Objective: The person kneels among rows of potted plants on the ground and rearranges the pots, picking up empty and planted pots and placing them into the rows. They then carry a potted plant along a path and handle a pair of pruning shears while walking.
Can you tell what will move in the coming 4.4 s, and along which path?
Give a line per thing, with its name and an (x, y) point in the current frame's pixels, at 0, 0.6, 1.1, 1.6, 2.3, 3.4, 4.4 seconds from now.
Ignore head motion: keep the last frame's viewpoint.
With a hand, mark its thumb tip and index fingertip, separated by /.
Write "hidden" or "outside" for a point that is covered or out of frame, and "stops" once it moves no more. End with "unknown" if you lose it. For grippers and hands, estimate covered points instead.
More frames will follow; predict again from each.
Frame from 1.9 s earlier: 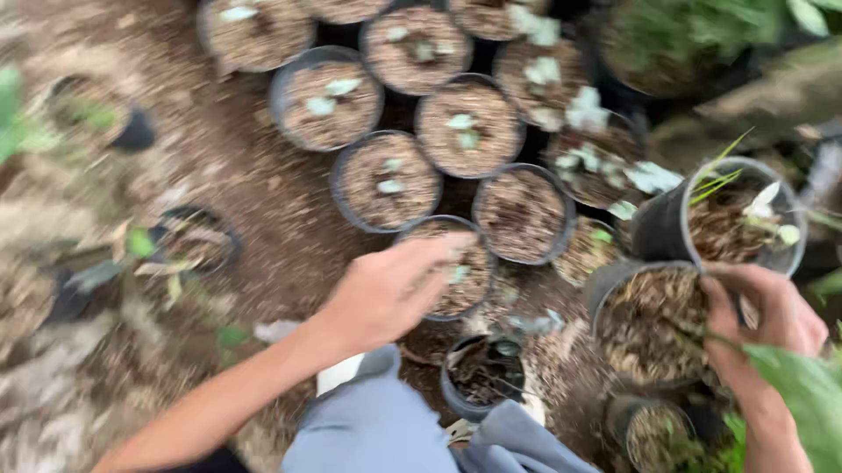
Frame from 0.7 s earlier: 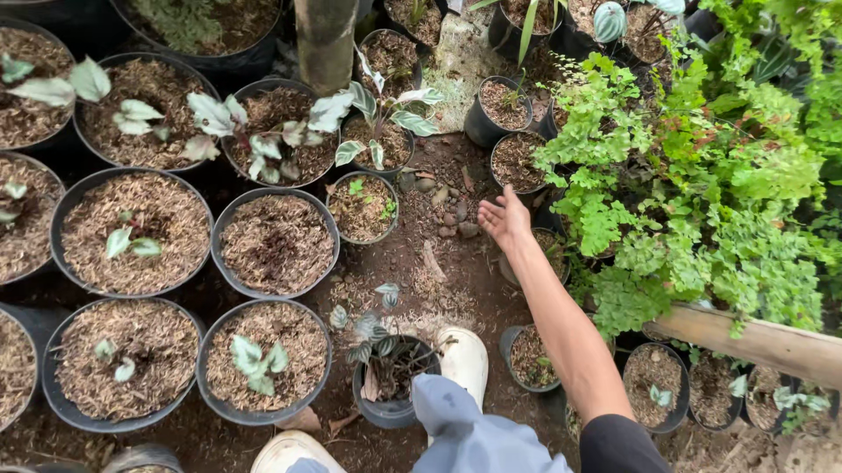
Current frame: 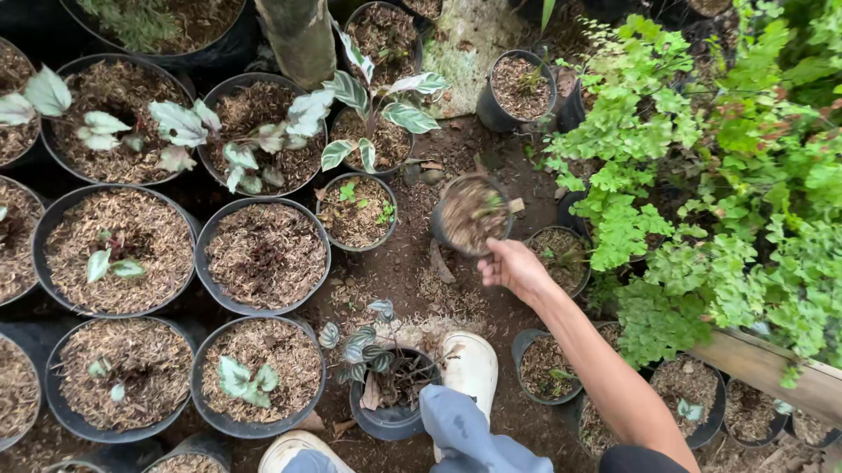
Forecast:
small pot with a tiny green sprout: (471, 214) (439, 267) (439, 267) (439, 267) (439, 267) (439, 267) (491, 239)
small dark pot with mulch and a stubby shoot: (517, 89) (517, 89) (517, 89) (517, 89) (517, 89) (434, 182) (438, 180)
pot with white-and-green striped leaves: (368, 139) (368, 139) (389, 169) (362, 152) (350, 165) (353, 162) (356, 162)
right hand: (491, 239)/(482, 250) (421, 215)/(427, 196) (382, 225)/(400, 222) (392, 178)/(390, 159) (506, 116)/(502, 123) (457, 194)/(453, 190) (523, 229)/(515, 208)

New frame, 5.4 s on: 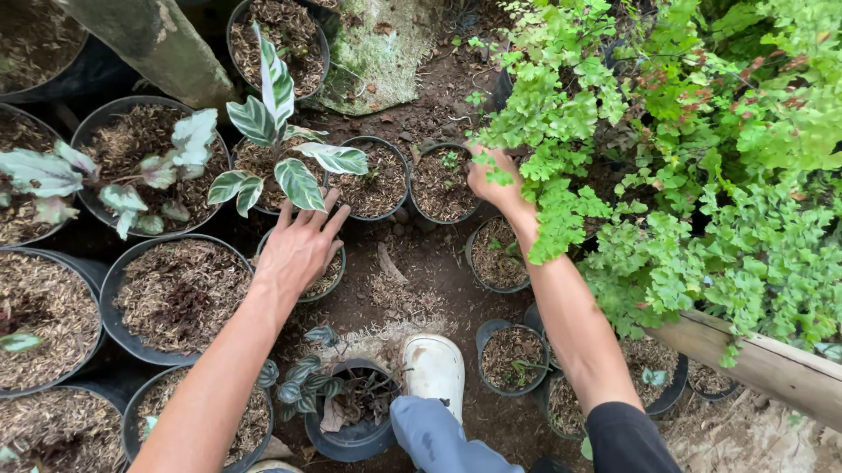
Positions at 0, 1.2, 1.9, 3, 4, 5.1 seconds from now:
small pot with a tiny green sprout: (446, 183) (448, 181) (448, 181) (445, 165) (434, 107) (468, 148)
small gray pot with mulch and a seedling: (500, 255) (384, 264) (380, 255) (391, 253) stops
left hand: (339, 244)/(344, 204) (316, 299)/(321, 224) (315, 299)/(322, 221) (439, 210)/(449, 120) (412, 167)/(419, 69) (444, 206)/(457, 129)
right hand: (475, 160)/(464, 136) (416, 277)/(408, 287) (403, 274)/(397, 286) (463, 189)/(465, 174) (429, 174)/(436, 160) (489, 151)/(495, 146)

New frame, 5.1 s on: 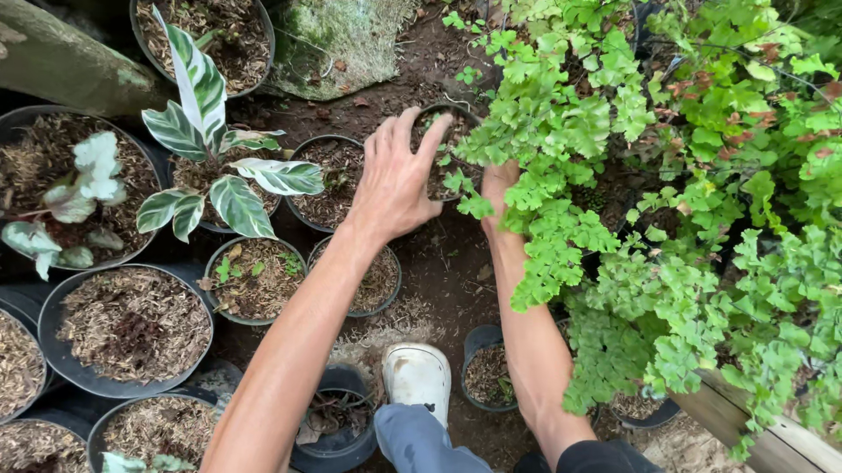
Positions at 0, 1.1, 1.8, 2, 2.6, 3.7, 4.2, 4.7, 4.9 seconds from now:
small pot with a tiny green sprout: (445, 151) (431, 175) (425, 178) stops
small gray pot with a thin green stem: (491, 372) (491, 372) (500, 368) (485, 323) (447, 248) (439, 265) stops
black planter bag with mulch: hidden hidden hidden hidden hidden outside (341, 6) (330, 79) (330, 81)
round black pot with dark mulch: (204, 39) (204, 39) (204, 39) (204, 39) (204, 39) (207, 24) (224, 19) (229, 57) (231, 60)
left hand: (429, 202)/(441, 113) (415, 228)/(415, 133) (380, 312)/(404, 231) (364, 285)/(401, 234) (363, 272)/(400, 224) (250, 95)/outside (258, 90)/outside (255, 126)/outside (244, 116)/outside
right hand: (488, 129)/(497, 119) (470, 159)/(467, 142) (519, 341)/(491, 322) (516, 295)/(509, 275) (482, 237)/(482, 221) outside (409, 44)/outside (398, 95)/(363, 46) (393, 98)/(368, 50)

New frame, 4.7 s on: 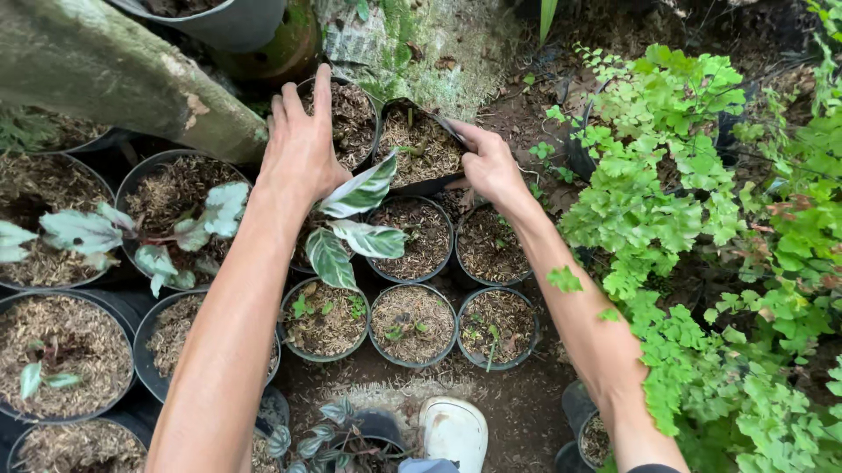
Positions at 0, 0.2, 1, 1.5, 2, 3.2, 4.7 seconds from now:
black planter bag with mulch: (418, 146) (417, 146) (429, 127) stops
round black pot with dark mulch: (337, 122) (338, 124) (336, 105) stops
dark pot with trailing silver-striped leaves: (362, 449) (362, 449) (362, 449) (382, 437) (384, 441) (401, 429) (402, 456)
left hand: (342, 177)/(319, 63) (333, 168)/(318, 55) (365, 311)/(358, 299) (378, 407)/(377, 382) (371, 467)/(372, 458) (370, 451)/(376, 434) (354, 410)/(368, 375)
right hand: (472, 161)/(445, 116) (467, 163)/(449, 119) (500, 398)/(491, 390) (429, 436)/(431, 415) (433, 433)/(446, 402) outside (450, 406)/(434, 380)

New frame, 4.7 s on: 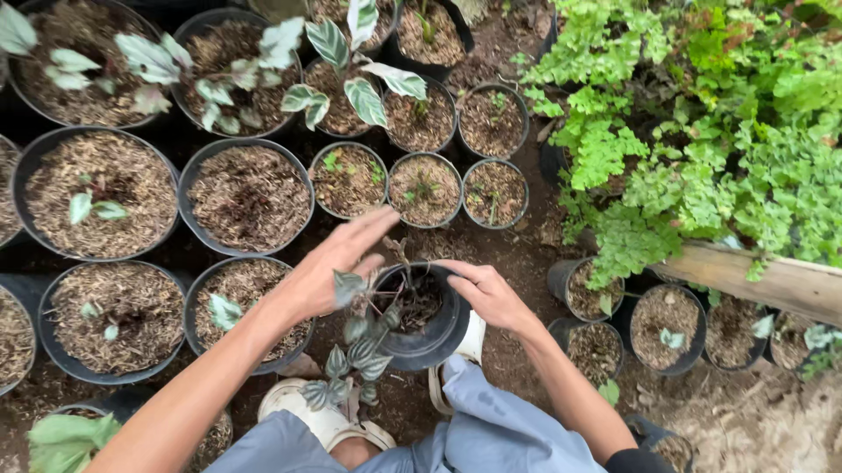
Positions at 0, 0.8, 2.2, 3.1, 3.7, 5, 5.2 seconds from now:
dark pot with trailing silver-striped leaves: (414, 314) (434, 271) (500, 39) (498, 43) (474, 53) stops
small pot with one large green leaf: (179, 428) (179, 428) (179, 428) (179, 428) (179, 428) (251, 435) (306, 417)
left hand: (374, 260)/(386, 227) (353, 268)/(356, 264) (311, 369)/(334, 324) (294, 382)/(316, 334) (299, 404)/(308, 383) (248, 446)/(234, 419) (290, 416)/(287, 387)
right hand: (451, 282)/(435, 265) (462, 233)/(445, 223) (523, 43)/(522, 41) (524, 42)/(544, 43) (472, 169)/(461, 169) (327, 382)/(310, 364) (325, 382)/(312, 361)

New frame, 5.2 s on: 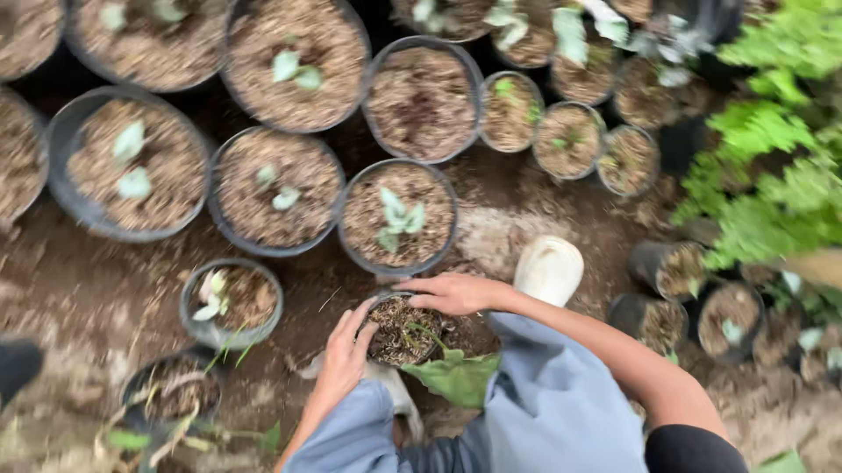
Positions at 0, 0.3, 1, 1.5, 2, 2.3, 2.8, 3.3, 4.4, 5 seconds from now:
small pot with one large green leaf: (401, 328) (415, 319) (515, 300) (522, 210) (476, 178) stops
small dark pot with pale mulch: hidden (636, 427) (636, 427) (636, 427) (636, 427) (636, 427) (610, 423) (548, 324) (521, 199) (513, 199)
left hand: (372, 326)/(369, 300) (395, 316)/(385, 286) (411, 304)/(415, 283) (393, 319)/(395, 300) (391, 324)/(392, 303) (405, 312)/(407, 286) (423, 363)/(434, 350) (423, 344)/(425, 332) (458, 265)/(455, 251) (497, 213)/(499, 197)
right hand: (412, 303)/(396, 281) (423, 295)/(413, 274) (529, 318)/(524, 296) (519, 247)/(527, 226) (491, 203)/(478, 188) (522, 329)/(507, 318) (595, 438)/(574, 417) (545, 345)/(538, 341) (528, 472)/outside (666, 454)/(644, 436)

